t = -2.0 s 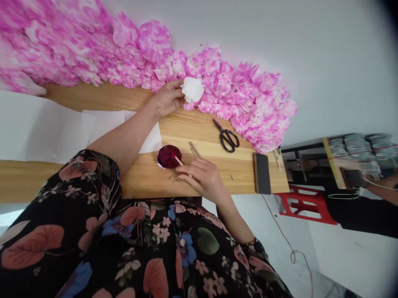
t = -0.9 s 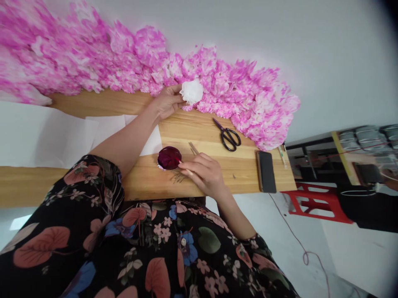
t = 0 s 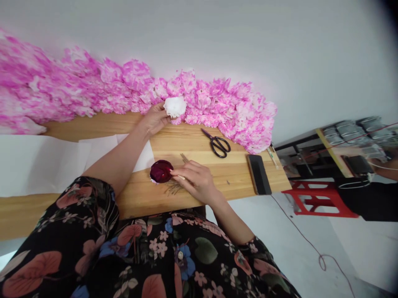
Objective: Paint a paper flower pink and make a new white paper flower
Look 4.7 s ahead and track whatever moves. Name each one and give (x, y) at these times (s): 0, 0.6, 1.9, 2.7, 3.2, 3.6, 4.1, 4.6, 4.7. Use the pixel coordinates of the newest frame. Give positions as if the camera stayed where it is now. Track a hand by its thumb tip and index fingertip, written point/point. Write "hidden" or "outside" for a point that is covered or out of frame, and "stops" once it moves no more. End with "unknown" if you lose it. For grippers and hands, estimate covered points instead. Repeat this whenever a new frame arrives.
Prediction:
white paper flower: (175, 107) (176, 107) (179, 112) (181, 116) stops
pink-tipped wooden stick: (178, 175) (179, 175) (207, 101) (201, 109) stops
left hand: (176, 110)/(173, 104) (176, 110)/(173, 103) (179, 115)/(173, 109) (181, 120)/(176, 112) (182, 120)/(177, 113) (182, 120)/(177, 113) (180, 119)/(176, 112) stops
right hand: (174, 177)/(169, 175) (176, 177)/(169, 174) (229, 97)/(219, 102) (224, 103)/(214, 111) (223, 104)/(213, 111) (229, 104)/(217, 109) (225, 103)/(213, 110) stops

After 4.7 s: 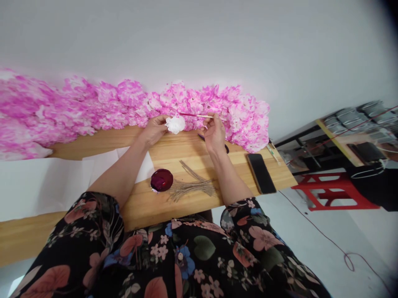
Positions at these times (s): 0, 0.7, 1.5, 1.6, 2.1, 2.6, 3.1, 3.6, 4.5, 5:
pink-tipped wooden stick: (197, 115) (193, 119) (192, 120) (191, 120) (194, 113) (190, 121) (190, 120) (191, 117) (188, 142) (172, 162)
right hand: (217, 111)/(208, 115) (214, 110)/(205, 117) (207, 112)/(204, 119) (204, 112)/(203, 119) (210, 112)/(208, 116) (203, 113)/(204, 119) (202, 113)/(203, 121) (204, 114)/(204, 119) (207, 121)/(197, 133) (162, 169)/(170, 172)

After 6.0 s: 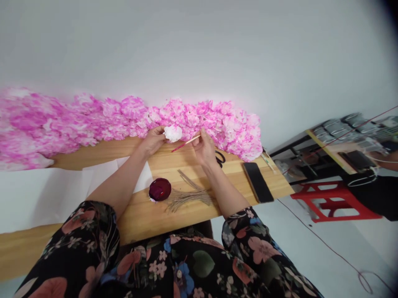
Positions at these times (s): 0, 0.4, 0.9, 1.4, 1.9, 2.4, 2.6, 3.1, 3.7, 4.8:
pink-tipped wooden stick: (187, 142) (191, 130) (191, 131) (190, 130) (192, 129) (189, 131) (188, 131) (192, 127) (187, 129) (187, 129)
right hand: (202, 125)/(196, 136) (207, 122)/(204, 129) (205, 123)/(204, 130) (204, 122)/(203, 130) (208, 121)/(205, 128) (203, 122)/(201, 130) (201, 123)/(201, 131) (206, 122)/(206, 127) (199, 124)/(197, 125) (201, 125)/(195, 127)

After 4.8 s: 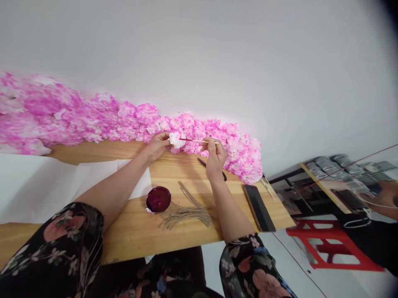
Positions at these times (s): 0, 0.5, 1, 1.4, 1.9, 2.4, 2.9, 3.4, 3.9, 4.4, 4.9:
pink-tipped wooden stick: (197, 141) (194, 141) (196, 140) (195, 144) (172, 183) (181, 173) (195, 142) (192, 142) (195, 141) (195, 142) (198, 141)
right hand: (211, 139)/(203, 140) (206, 139)/(199, 140) (209, 139)/(203, 138) (209, 139)/(202, 142) (170, 176)/(171, 184) (189, 152)/(185, 164) (211, 136)/(206, 141) (207, 136)/(202, 141) (213, 137)/(207, 140) stops

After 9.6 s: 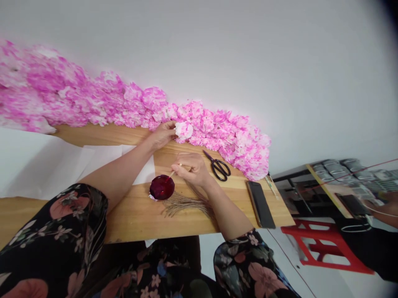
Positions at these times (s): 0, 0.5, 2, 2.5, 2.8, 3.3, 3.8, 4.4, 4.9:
pink-tipped wooden stick: (172, 174) (180, 165) (206, 130) (205, 130) (205, 130) (206, 131) (203, 132) (205, 132) (206, 132)
right hand: (171, 167)/(174, 175) (184, 152)/(178, 163) (224, 126)/(218, 131) (222, 126)/(217, 131) (222, 126)/(217, 131) (227, 125)/(218, 131) (221, 126)/(215, 131) (225, 126)/(217, 132) (227, 125)/(217, 131)

